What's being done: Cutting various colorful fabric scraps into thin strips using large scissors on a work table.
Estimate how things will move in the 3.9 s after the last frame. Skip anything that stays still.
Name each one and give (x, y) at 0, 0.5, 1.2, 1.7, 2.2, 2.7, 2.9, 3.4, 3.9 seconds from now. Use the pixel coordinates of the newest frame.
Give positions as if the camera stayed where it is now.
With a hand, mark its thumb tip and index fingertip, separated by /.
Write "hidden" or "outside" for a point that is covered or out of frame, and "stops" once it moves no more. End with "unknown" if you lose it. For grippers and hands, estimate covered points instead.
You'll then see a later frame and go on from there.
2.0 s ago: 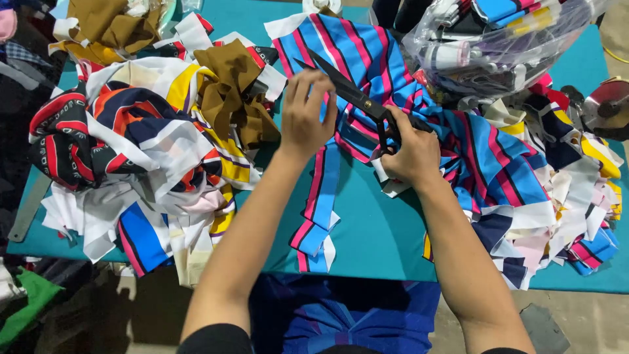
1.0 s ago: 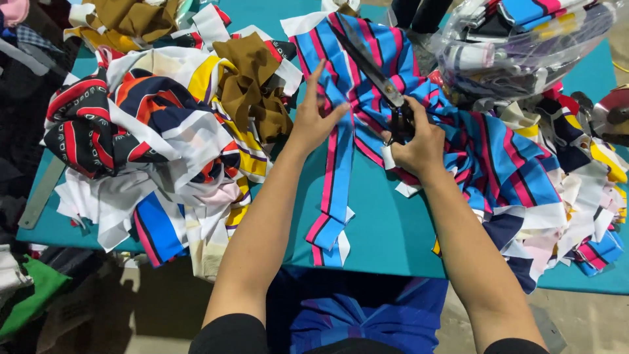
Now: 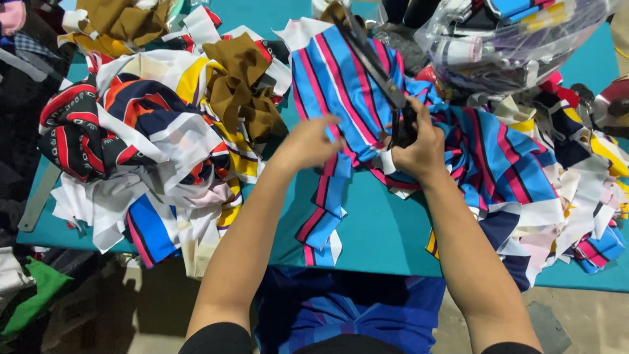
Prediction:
large black scissors: (390, 89) (370, 102) (380, 88) (384, 83) (384, 83) (383, 83) (384, 84) (387, 81) (389, 81)
left hand: (344, 143)/(342, 123) (328, 117)/(314, 97) (341, 134)/(316, 135) (342, 112)/(334, 109) (356, 132)/(360, 106) (354, 130)/(367, 104) (345, 132)/(367, 111) (338, 111)/(349, 94) (348, 117)/(365, 111)
right hand: (386, 136)/(403, 96) (372, 142)/(385, 104) (376, 131)/(396, 95) (375, 127)/(397, 91) (375, 128)/(397, 92) (376, 126)/(398, 92) (376, 127)/(398, 92) (379, 124)/(403, 90) (380, 122)/(405, 89)

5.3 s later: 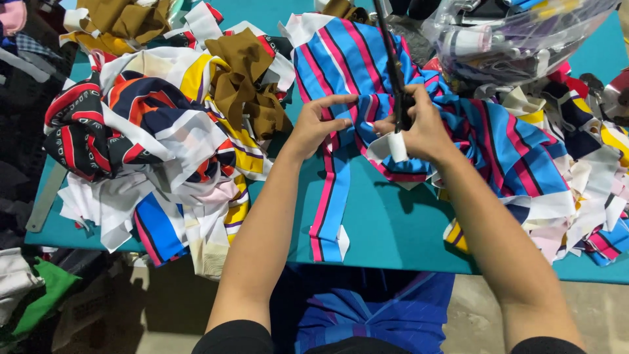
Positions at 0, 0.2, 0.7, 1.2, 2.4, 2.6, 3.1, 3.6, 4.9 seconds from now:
large black scissors: (395, 74) (408, 56) (395, 103) (393, 183) (371, 161) (369, 158) (368, 159) (369, 163) (369, 169)
left hand: (352, 120)/(355, 94) (354, 123)/(357, 98) (351, 119)/(351, 87) (350, 123)/(352, 88) (349, 130)/(351, 87) (349, 134)/(346, 85) (352, 139)/(347, 86) stops
right hand: (375, 130)/(398, 95) (387, 112)/(415, 76) (411, 171)/(411, 147) (427, 230)/(406, 204) (389, 209)/(370, 188) (384, 206)/(367, 185) (373, 205)/(361, 185) (371, 211)/(365, 190) (369, 223)/(360, 201)

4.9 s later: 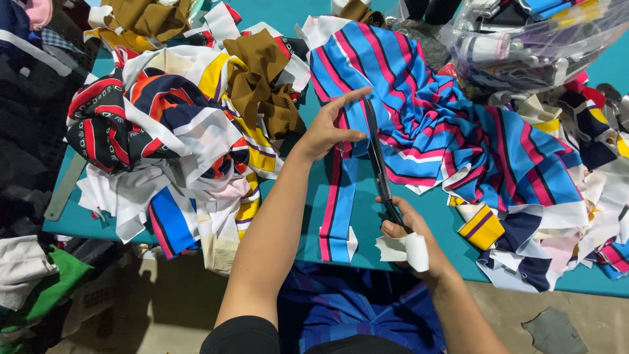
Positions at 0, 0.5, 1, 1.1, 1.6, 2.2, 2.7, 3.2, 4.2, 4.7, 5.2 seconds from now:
left hand: (365, 138)/(366, 90) (366, 140)/(364, 89) (365, 140)/(365, 90) (365, 127)/(363, 85) (365, 132)/(362, 88) (368, 137)/(362, 84) (362, 119)/(361, 83) (360, 131)/(358, 85) (360, 131)/(362, 88) (361, 139)/(356, 82) (364, 122)/(357, 80)
right hand: (378, 223)/(370, 201) (375, 217)/(370, 197) (375, 220)/(371, 197) (375, 221)/(371, 199) (380, 217)/(371, 199) (378, 213)/(368, 198) (374, 217)/(368, 200) (379, 215)/(369, 201) (381, 217)/(370, 202) (375, 207)/(367, 193) (372, 209)/(368, 192)

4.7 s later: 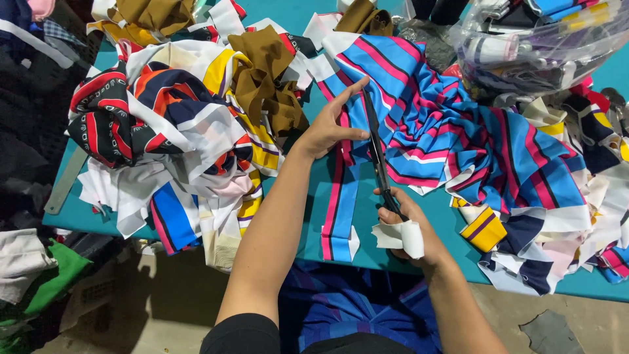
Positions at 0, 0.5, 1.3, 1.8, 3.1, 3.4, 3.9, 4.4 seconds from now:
left hand: (365, 138)/(361, 81) (368, 121)/(362, 79) (362, 128)/(358, 78) (359, 116)/(358, 80) (357, 116)/(356, 82) (363, 133)/(361, 83) (363, 136)/(360, 82) (362, 129)/(358, 83)

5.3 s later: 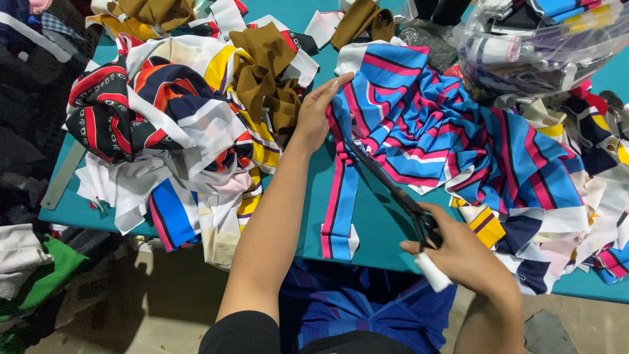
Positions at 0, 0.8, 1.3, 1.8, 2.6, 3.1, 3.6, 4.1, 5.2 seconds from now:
large black scissors: (396, 193) (401, 91) (434, 81) (415, 87) (415, 87) (434, 81) (443, 81) (415, 84) (428, 80)
blue and pink striped fabric: (441, 131) (452, 135) (455, 137) (453, 137) (457, 139) (470, 142) (471, 143) (467, 139) (466, 141)
left hand: (335, 81)/(351, 74) (353, 111)/(356, 73) (352, 115)/(361, 82) (349, 104)/(341, 64) (351, 86)/(346, 95) (383, 149)/(367, 167) (404, 99)/(401, 82) (365, 83)/(351, 89) (374, 115)/(345, 67)
right hand: (402, 246)/(414, 206) (393, 134)/(417, 93) (398, 131)/(443, 91) (401, 133)/(431, 100) (399, 131)/(430, 95) (404, 122)/(446, 87) (414, 124)/(457, 92) (395, 133)/(426, 93) (404, 125)/(440, 87)

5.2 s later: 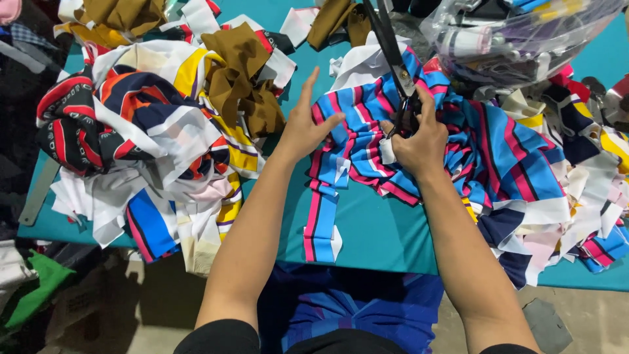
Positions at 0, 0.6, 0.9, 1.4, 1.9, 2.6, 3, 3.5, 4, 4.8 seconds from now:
large black scissors: (402, 77) (402, 78) (401, 77) (404, 76) (403, 78) (362, 101) (363, 90) (372, 173) (348, 141) (343, 134)
blue and pink striped fabric: (442, 138) (445, 138) (444, 136) (445, 136) (442, 136) (436, 131) (434, 130) (429, 131) stops
left hand: (349, 116)/(317, 68) (328, 116)/(331, 66) (326, 123)/(339, 79) (340, 120)/(352, 110) (331, 117)/(335, 89) (332, 119)/(326, 79) (332, 120)/(325, 81) (331, 118)/(319, 74) (330, 122)/(317, 71) (334, 122)/(313, 69)
right hand: (382, 124)/(415, 84) (383, 124)/(413, 86) (383, 124)/(413, 86) (383, 120)/(418, 81) (375, 132)/(402, 95) (381, 157)/(373, 121) (376, 132)/(369, 107) (408, 207)/(386, 190) (370, 187)/(346, 182) (354, 177)/(339, 183)

